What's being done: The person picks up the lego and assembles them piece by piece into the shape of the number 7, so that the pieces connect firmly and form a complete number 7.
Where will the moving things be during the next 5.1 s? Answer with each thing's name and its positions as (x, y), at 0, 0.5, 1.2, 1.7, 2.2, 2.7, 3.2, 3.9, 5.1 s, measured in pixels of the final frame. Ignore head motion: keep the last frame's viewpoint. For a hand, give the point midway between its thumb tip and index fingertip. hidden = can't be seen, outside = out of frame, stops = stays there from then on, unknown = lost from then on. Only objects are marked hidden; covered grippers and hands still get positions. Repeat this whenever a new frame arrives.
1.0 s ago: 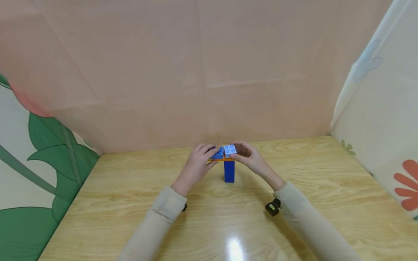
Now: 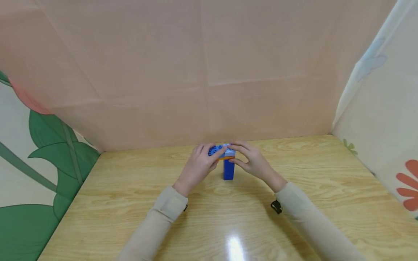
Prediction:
dark blue brick column with orange and yellow plates: (229, 168) (229, 168) (230, 168) (229, 169) (229, 169) (229, 169) (229, 168) (228, 168) (227, 177)
left hand: (230, 155) (230, 155) (229, 154) (228, 155) (229, 156) (229, 156) (219, 151) (212, 153) (209, 154)

